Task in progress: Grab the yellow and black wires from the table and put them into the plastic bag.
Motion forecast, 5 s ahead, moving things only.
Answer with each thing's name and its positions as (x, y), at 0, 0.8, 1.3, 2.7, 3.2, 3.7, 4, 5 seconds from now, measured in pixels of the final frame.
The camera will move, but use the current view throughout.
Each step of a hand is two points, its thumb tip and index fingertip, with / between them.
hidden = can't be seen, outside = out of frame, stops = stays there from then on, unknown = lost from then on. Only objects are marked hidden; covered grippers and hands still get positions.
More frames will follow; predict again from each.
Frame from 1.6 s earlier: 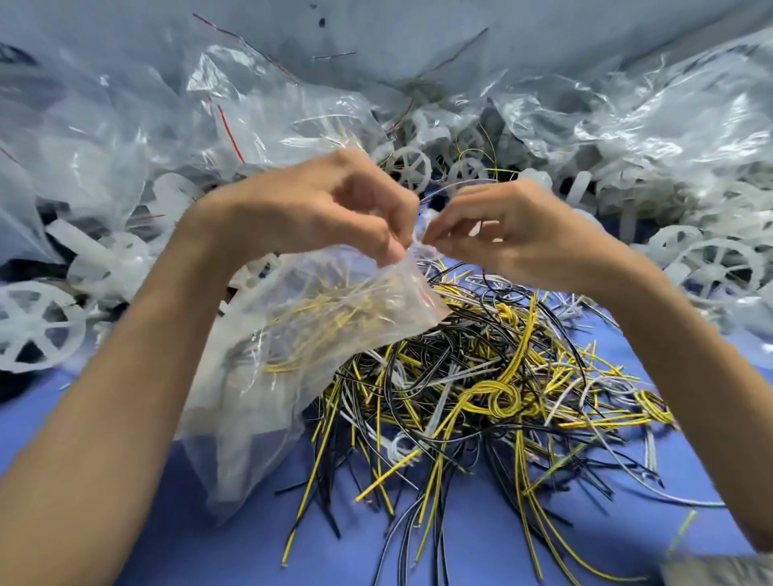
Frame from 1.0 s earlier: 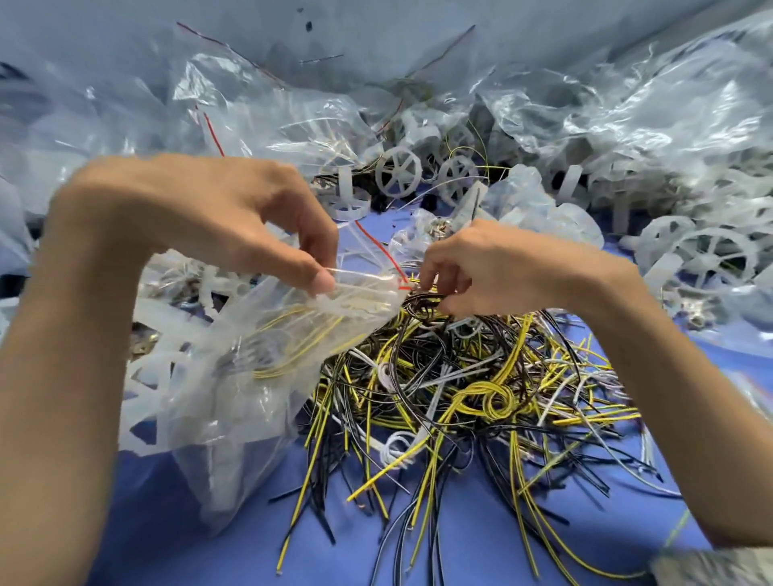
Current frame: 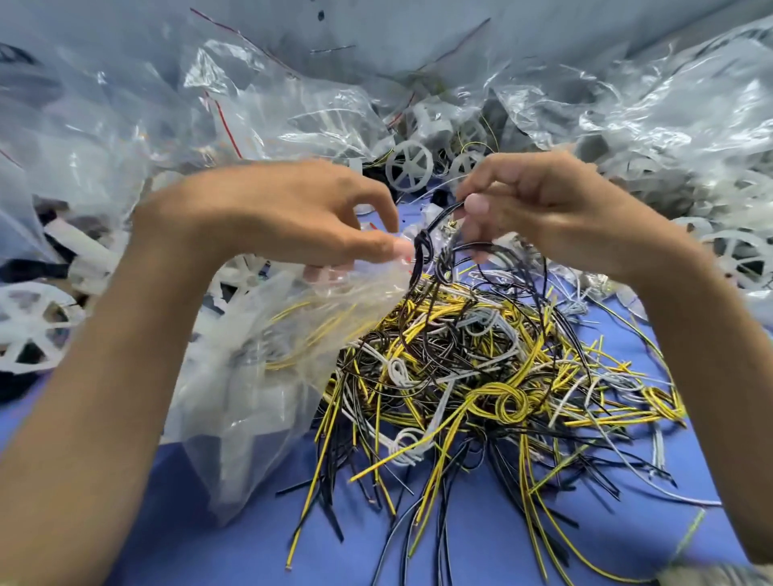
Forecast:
clear zip bag with yellow wires and plastic parts: (278, 369) (291, 372) (286, 372) (292, 356) (309, 364) (324, 368) (336, 344) (316, 319)
knotted bundle of black wires: (437, 230) (439, 171) (445, 214) hidden (270, 373) (281, 386) (281, 394) (237, 371)
left hand: (432, 247)/(405, 249) (415, 291)/(401, 302) (409, 289)/(397, 298) (421, 251)/(421, 257) (446, 267)/(436, 263) (471, 257)/(450, 270) (423, 186)/(436, 213) (325, 221)/(298, 246)
right hand: (464, 210)/(459, 221) (451, 173)/(472, 190) (431, 173)/(406, 203) unknown

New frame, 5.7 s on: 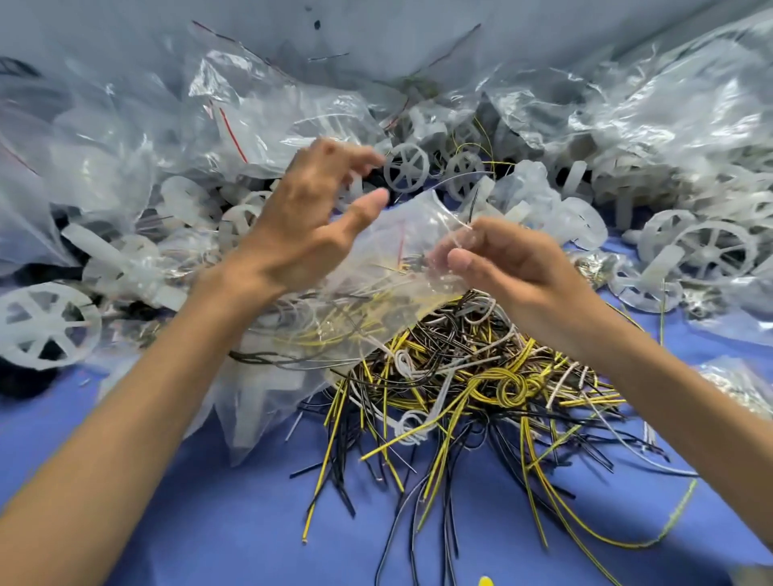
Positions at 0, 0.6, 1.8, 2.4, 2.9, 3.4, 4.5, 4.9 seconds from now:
clear zip bag with yellow wires and plastic parts: (338, 314) (322, 307) (331, 317) (330, 341) (335, 345) (334, 347) (324, 321) (334, 309)
knotted bundle of black wires: (272, 358) (275, 354) (282, 340) (281, 369) (278, 370) (282, 374) (300, 349) (287, 336)
pile of yellow, black and white wires: (465, 375) (475, 354) (464, 356) stops
small clear packet of parts: (537, 203) (537, 203) (537, 203) (537, 203) (536, 205) (555, 170) (429, 206) (408, 210)
blue table cloth: (356, 538) (356, 538) (362, 477) (384, 515) stops
left hand: (383, 187)/(384, 164) (375, 180)/(348, 222) (399, 237)/(353, 229) (422, 263)/(377, 256) (418, 270)/(379, 259) (438, 278)/(386, 264) (426, 199)/(403, 188) (402, 203)/(416, 195)
right hand: (448, 256)/(440, 270) (393, 426)/(391, 320) (444, 505)/(482, 486) (455, 348)/(479, 374) (491, 255)/(518, 212) (542, 173)/(548, 184) (423, 219)/(389, 216) (398, 199)/(371, 235)

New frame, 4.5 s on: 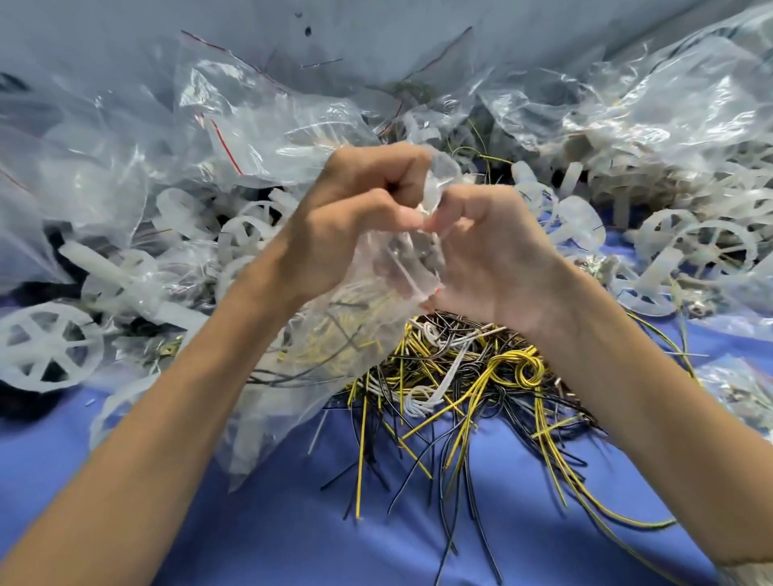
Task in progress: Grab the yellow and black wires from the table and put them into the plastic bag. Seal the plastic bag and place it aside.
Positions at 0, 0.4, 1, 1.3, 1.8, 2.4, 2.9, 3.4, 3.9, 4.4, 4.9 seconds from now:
clear zip bag with yellow wires and plastic parts: (320, 338) (330, 324) (331, 320) (308, 322) (330, 322) (334, 332) (365, 331) (420, 328) (478, 348) (467, 354) (471, 357)
knotted bundle of black wires: (296, 369) (282, 354) (271, 364) (254, 367) (253, 364) (256, 379) (332, 427) (376, 443) (481, 465) (474, 434) (483, 446)
small clear packet of parts: (425, 217) (403, 221) (338, 293) (320, 317) (345, 303) hidden hidden hidden hidden hidden hidden
left hand: (421, 210)/(397, 199) (397, 214)/(411, 205) (427, 169)/(432, 164) (400, 135)/(400, 136) (357, 187)/(379, 216) (343, 196)/(346, 237) (308, 171)/(322, 184) (339, 159)/(359, 186) (399, 186)/(415, 204) (378, 206)/(390, 222) (376, 204)/(387, 220)
right hand: (418, 230)/(384, 226) (393, 209)/(366, 246) (349, 286)/(329, 266) (328, 289)/(326, 265) (395, 245)/(422, 277) (455, 265)/(460, 295) (477, 209)/(476, 204) (523, 262)/(501, 272) (549, 205)/(542, 215) (544, 214)/(539, 229) (560, 210)/(561, 219)

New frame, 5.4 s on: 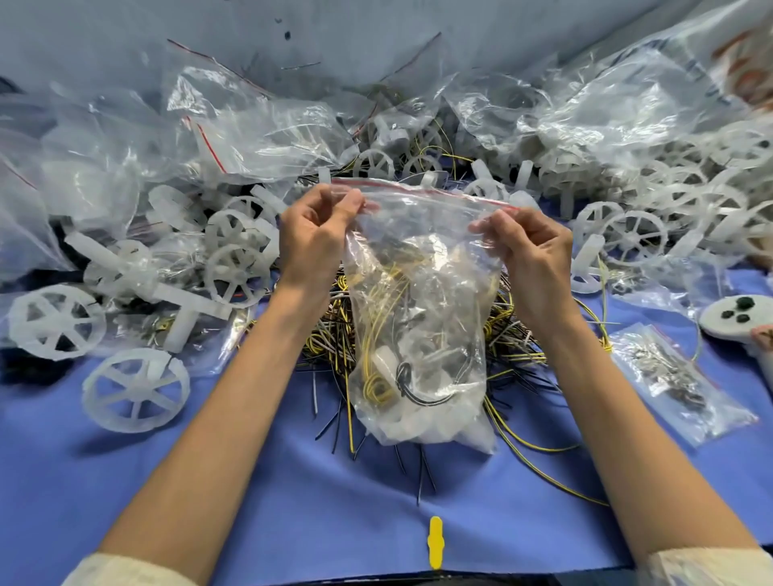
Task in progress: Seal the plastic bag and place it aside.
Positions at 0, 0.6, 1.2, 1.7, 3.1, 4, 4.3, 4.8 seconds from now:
clear zip bag with yellow wires and plastic parts: (420, 320) (420, 325) (417, 328) (419, 329) (416, 332) (415, 333) (416, 341) (418, 344)
left hand: (355, 194)/(361, 199) (361, 193)/(364, 204) (388, 200)/(383, 208) (375, 210)/(369, 212) (383, 209)/(379, 215) (385, 210)/(382, 197) (373, 229)/(384, 214) (372, 226)/(376, 196)
right hand: (491, 215)/(483, 222) (485, 206)/(477, 212) (449, 219)/(451, 217) (454, 206)/(457, 205) (427, 211)/(423, 210) (396, 216)/(396, 208) (396, 216)/(395, 212) (393, 223)/(396, 221)

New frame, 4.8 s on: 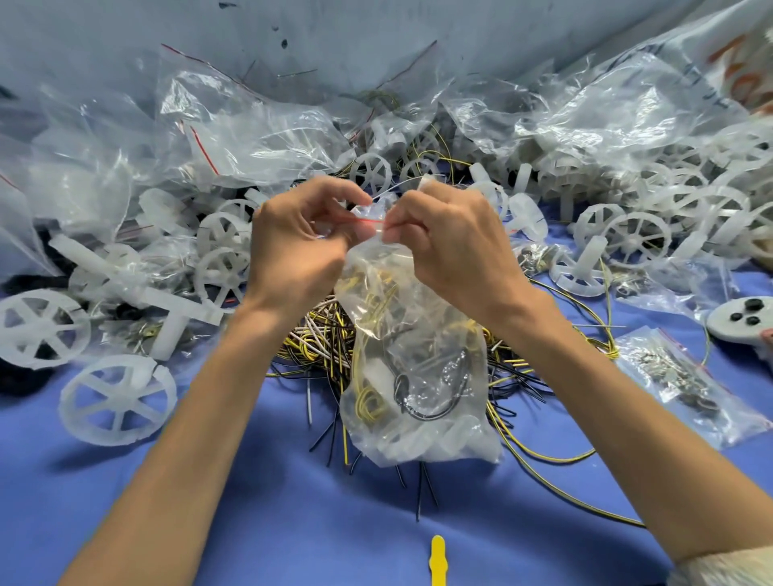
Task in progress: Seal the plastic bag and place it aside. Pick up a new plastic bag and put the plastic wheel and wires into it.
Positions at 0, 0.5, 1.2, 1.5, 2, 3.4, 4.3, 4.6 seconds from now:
clear zip bag with yellow wires and plastic parts: (417, 348) (407, 342) (411, 337) (408, 340) (455, 294) (587, 192) stops
knotted bundle of black wires: (425, 405) (420, 399) (417, 411) (416, 420) (437, 343) (544, 217) stops
pile of yellow, black and white wires: (495, 356) (495, 356) (495, 356) (495, 356) (495, 356) (416, 328) (412, 332) (412, 332)
clear zip bag with red stripe: (271, 143) (271, 143) (271, 143) (271, 143) (271, 143) (271, 143) (267, 140) (269, 125)
left hand: (368, 226)/(372, 193) (335, 232)/(332, 210) (324, 200)/(336, 204) (304, 209)/(337, 222) (341, 181)/(388, 192) (400, 322)/(378, 262) (231, 175)/(210, 168) (200, 122)/(202, 108)
right hand: (389, 222)/(393, 220) (438, 230)/(441, 226) (455, 224)/(444, 229) (460, 216)/(442, 227) (441, 278)/(450, 278) (426, 317)/(403, 256) (414, 233)/(416, 212) (414, 197)/(407, 209)

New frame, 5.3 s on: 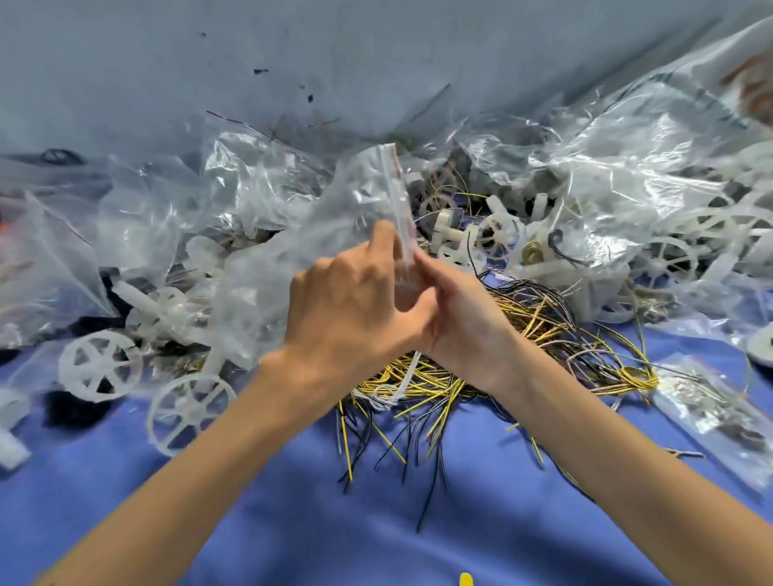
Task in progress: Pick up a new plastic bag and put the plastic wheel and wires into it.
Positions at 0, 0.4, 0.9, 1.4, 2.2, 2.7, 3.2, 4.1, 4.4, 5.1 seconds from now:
clear zip bag with red stripe: (302, 260) (323, 316) (350, 334) (357, 324) (345, 331) (334, 311) (339, 320) (352, 298) stops
white spoked plastic wheel: (500, 234) (500, 234) (500, 234) (500, 234) (500, 234) (500, 234) (500, 234) (500, 234) (490, 226) (471, 211)
left hand: (436, 288)/(396, 258) (431, 369)/(381, 356) (388, 288)/(380, 318) (445, 264)/(436, 291) (426, 286)/(417, 313) (405, 268)/(388, 292) (398, 258)/(381, 280) (404, 294)/(399, 270) (378, 270)/(374, 266) (396, 280)/(390, 274)
right hand: (402, 253)/(370, 266) (404, 346)/(397, 380) (437, 289)/(470, 274) (415, 284)/(401, 304) (408, 327)/(390, 328) (387, 298)/(373, 306) (394, 344)/(365, 277) (397, 323)/(386, 302) (432, 222)/(427, 215) (486, 186)/(491, 186)

